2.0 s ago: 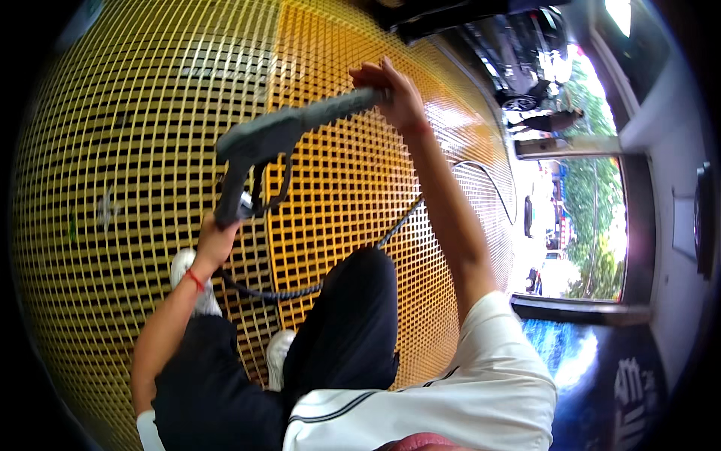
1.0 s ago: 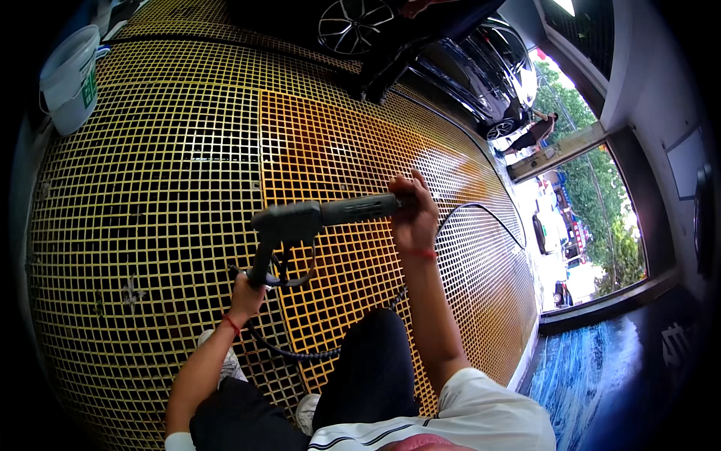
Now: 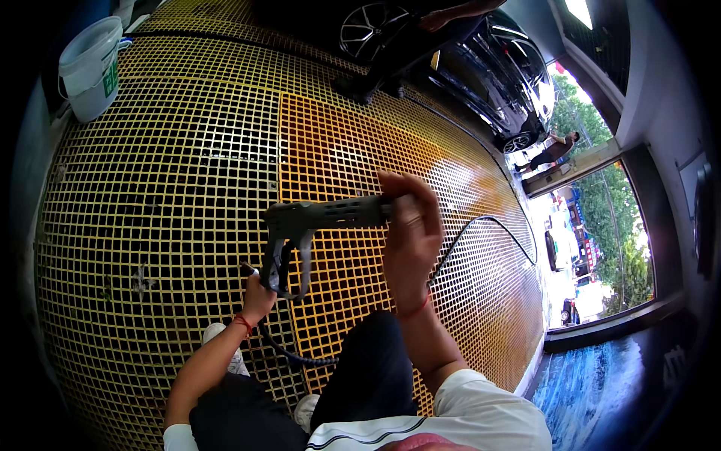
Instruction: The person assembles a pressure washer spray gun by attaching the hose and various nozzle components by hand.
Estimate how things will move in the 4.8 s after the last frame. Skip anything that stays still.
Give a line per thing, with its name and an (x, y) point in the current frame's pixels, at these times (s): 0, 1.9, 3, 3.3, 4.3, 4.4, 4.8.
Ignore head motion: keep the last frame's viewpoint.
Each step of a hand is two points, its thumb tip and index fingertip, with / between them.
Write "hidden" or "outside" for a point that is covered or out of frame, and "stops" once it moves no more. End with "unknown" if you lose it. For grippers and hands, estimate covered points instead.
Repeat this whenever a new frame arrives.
gray pressure washer spray gun: (295, 219) (174, 257) (214, 234) (221, 253) (215, 266) (210, 272) (225, 276)
black high-pressure hose: (306, 361) (289, 355) (370, 266) (403, 226) (384, 225) (387, 224) (394, 233)
small white-handled brush: hidden (261, 274) (261, 274) (264, 270) (267, 262) (263, 258) (285, 257)
left hand: (280, 282)/(277, 287) (213, 268)/(211, 289) (264, 161)/(264, 166) (261, 166)/(246, 179) (266, 189)/(248, 205) (272, 183)/(251, 203) (282, 178)/(254, 205)
right hand: (396, 198)/(398, 170) (174, 177)/(186, 176) (372, 226)/(377, 218) (288, 285)/(271, 279) (294, 234)/(269, 261) (304, 221)/(270, 259) (323, 208)/(283, 255)

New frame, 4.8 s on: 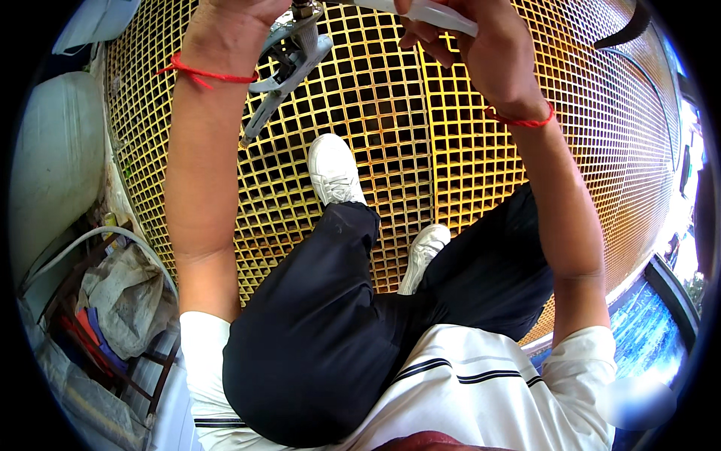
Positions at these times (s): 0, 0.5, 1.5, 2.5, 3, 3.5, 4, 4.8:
gray pressure washer spray gun: (295, 65) (332, 57) (512, 56) (514, 61) (505, 59) (505, 57) (502, 64) (473, 53)
black high-pressure hose: (631, 28) (642, 44) hidden hidden hidden hidden hidden (670, 99)
small white-handled brush: (411, 9) (441, 10) (581, 45) (568, 56) (585, 53) (591, 46) (575, 51) (547, 54)
right hand: outside/(409, 13) outside/(440, 17) (634, 21)/(589, 51) (614, 25)/(567, 68) unknown

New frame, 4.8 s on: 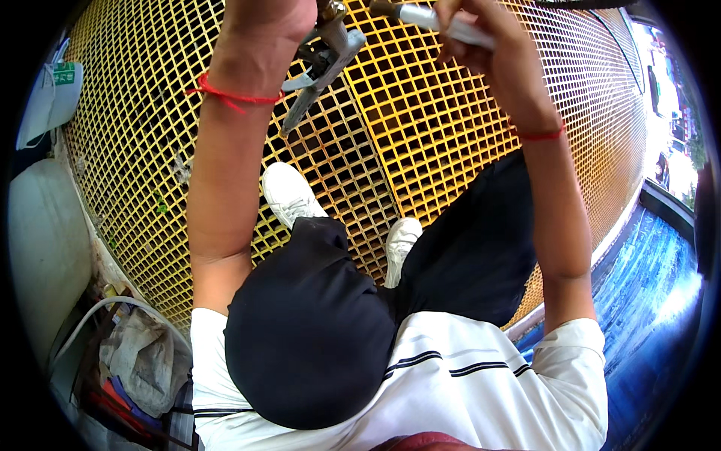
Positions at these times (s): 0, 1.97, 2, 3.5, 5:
gray pressure washer spray gun: (327, 64) (303, 78) (308, 83) (207, 129) (185, 207)
black high-pressure hose: (580, 3) hidden hidden hidden outside
small white-handled brush: (430, 19) (413, 94) stops
right hand: outside/(437, 33) (307, 70)/(279, 65) (311, 72)/(280, 70) unknown

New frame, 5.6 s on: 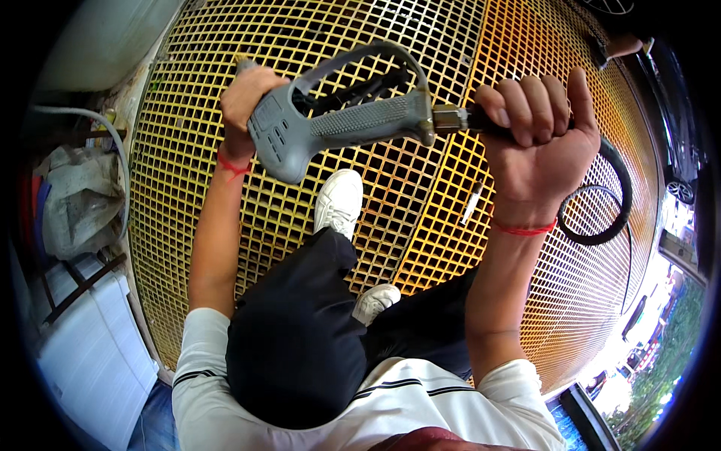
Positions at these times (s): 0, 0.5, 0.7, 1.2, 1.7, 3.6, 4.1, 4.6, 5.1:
gray pressure washer spray gun: (291, 126) (336, 101) (336, 112) (305, 6) (290, 48) (343, 68) (397, 47) (283, 24) (367, 58)
black high-pressure hose: (620, 169) (560, 165) (543, 176) (598, 137) (542, 226) (560, 165) (644, 127) (563, 216) (596, 134)
left hand: (293, 100)/(288, 81) (288, 91)/(310, 122) (279, 99)/(287, 104) (211, 126)/(156, 70) (229, 32)/(243, 18) (216, 78)/(210, 72) (362, 133)/(356, 135) (239, 11)/outside (256, 98)/(250, 83)
right hand: (578, 73)/(566, 135) (464, 56)/(444, 89) (468, 58)/(443, 94) outside/(498, 8) (462, 84)/(428, 152) (489, 57)/(477, 77) outside (536, 89)/(500, 132) (506, 19)/(495, 30)

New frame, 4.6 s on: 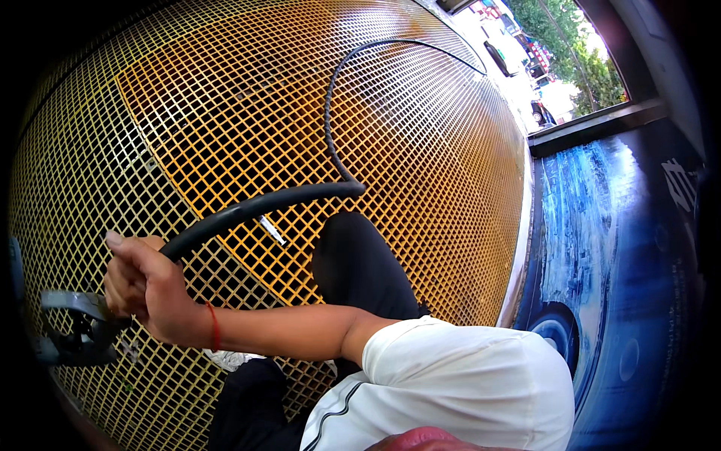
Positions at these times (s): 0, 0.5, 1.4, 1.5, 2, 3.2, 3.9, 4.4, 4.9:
gray pressure washer spray gun: (77, 344) (115, 279) (96, 353) (102, 331) (105, 346) (105, 292) (114, 302) (119, 351) (107, 361)
black high-pressure hose: (265, 203) (256, 71) (253, 206) (233, 158) (216, 158) (206, 83) (187, 90) (172, 158) (236, 202)
left hand: (62, 337)/(52, 332) (127, 364)/(116, 361) (55, 337)/(47, 340) (68, 332)/(59, 334) (59, 293)/(50, 300) (151, 353)/(141, 360) (182, 358)/(178, 365) (140, 321)/(137, 322) unknown
right hand: (120, 222)/(149, 277) (111, 142)/(115, 162) (131, 222)/(152, 268) (94, 211)/(125, 262) (134, 148)/(160, 221) (117, 126)/(128, 161) (102, 139)/(115, 176) (96, 178)/(124, 234) (133, 225)/(157, 265)

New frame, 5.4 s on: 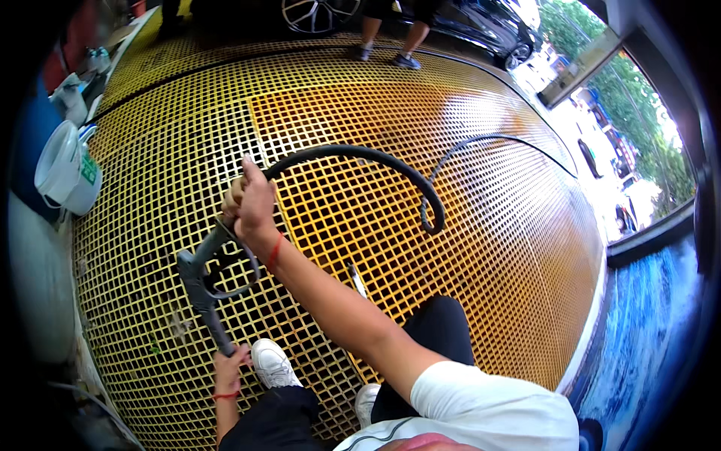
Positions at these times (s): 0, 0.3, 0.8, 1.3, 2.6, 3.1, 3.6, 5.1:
gray pressure washer spray gun: (197, 282) (185, 306) (174, 299) (179, 296) (228, 271) (231, 276) stops
black high-pressure hose: (372, 154) (373, 233) (325, 164) (335, 211) (372, 164) (365, 171) (374, 174) (377, 177)
small white-handled brush: (357, 281) (357, 281) (357, 281) (357, 281) (363, 276) (329, 251) (280, 253) (339, 296)
right hand: (253, 160)/(252, 194) (240, 224)/(248, 256) (214, 188)/(213, 217) (246, 206)/(254, 235) (382, 300)/(363, 282) (343, 248)/(346, 249) (292, 201)/(305, 245) (346, 306)/(346, 298)

